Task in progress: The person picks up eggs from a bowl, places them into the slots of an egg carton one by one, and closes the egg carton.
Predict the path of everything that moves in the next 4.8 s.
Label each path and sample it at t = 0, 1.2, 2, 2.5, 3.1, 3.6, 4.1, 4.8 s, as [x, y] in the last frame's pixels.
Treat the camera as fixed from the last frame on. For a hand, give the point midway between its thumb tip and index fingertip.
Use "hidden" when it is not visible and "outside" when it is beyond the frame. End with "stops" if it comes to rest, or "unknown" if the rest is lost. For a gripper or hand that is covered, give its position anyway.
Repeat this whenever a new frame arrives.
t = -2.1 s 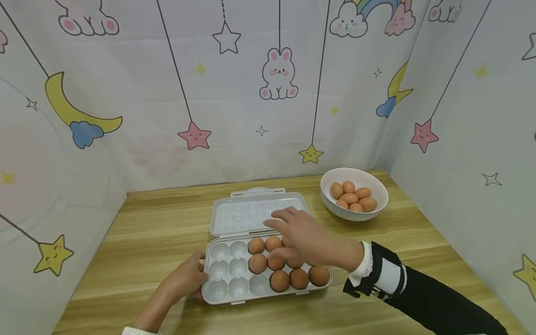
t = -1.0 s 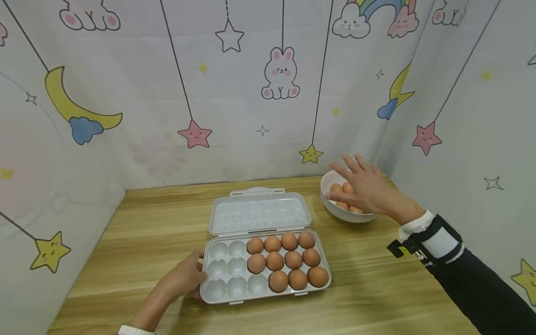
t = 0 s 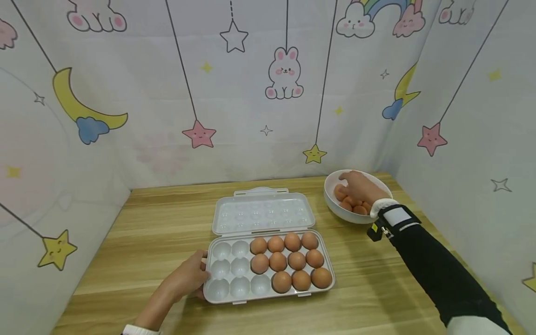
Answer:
brown egg: [340, 192] [334, 192] [343, 170] [343, 162] [319, 186] [292, 225] [266, 262] [260, 281]
right hand: [332, 183] [323, 189] [334, 166] [334, 159] [312, 186] [284, 226] [263, 266] [255, 281]

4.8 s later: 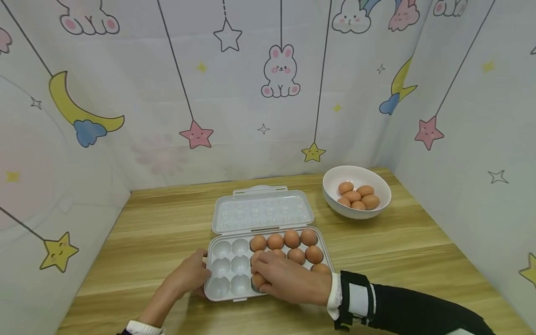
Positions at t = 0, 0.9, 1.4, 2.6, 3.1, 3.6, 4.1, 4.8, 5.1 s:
right hand: [255, 279] [252, 286] [262, 264] [342, 152] [337, 165] [330, 181] [331, 190] [331, 185] [333, 177]

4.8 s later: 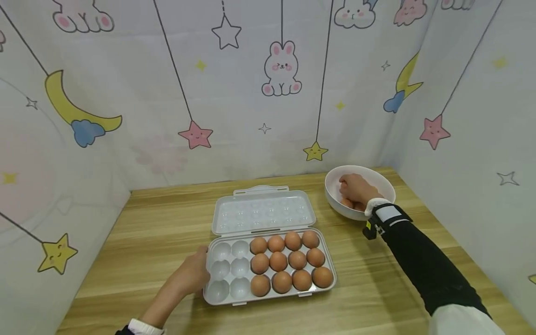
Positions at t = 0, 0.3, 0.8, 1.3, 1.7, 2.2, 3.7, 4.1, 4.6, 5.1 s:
brown egg: [345, 186] [348, 180] [351, 166] [339, 163] [313, 168] [270, 198] [240, 250] stops
right hand: [334, 185] [337, 177] [337, 164] [324, 162] [299, 169] [261, 201] [234, 249] [233, 245] [242, 223] [279, 195]

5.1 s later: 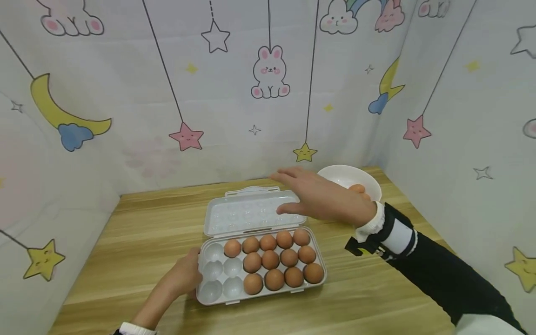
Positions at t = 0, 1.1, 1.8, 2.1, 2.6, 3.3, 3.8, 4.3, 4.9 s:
brown egg: [342, 196] [342, 196] [342, 196] [342, 196] [340, 194] [339, 193] [344, 186] [347, 173] [332, 166]
right hand: [269, 193] [330, 164] [330, 186] [329, 191] [329, 197] [329, 193] [334, 184] [336, 171] [322, 166]

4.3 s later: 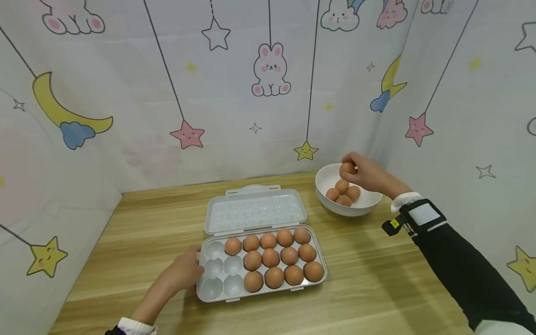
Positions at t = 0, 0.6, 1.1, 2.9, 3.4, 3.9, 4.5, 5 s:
brown egg: [348, 171] [332, 164] [304, 185] [230, 263] stops
right hand: [337, 169] [323, 164] [298, 187] [225, 258] [226, 261] unknown

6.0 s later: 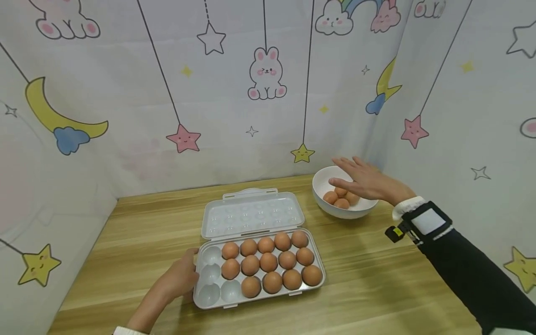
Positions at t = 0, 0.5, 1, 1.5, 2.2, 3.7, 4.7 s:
brown egg: [352, 197] [352, 197] [351, 197] [351, 197] [355, 195] [324, 177] [252, 240]
right hand: [327, 170] [339, 186] [343, 197] [342, 199] [347, 195] [315, 177] [248, 240]

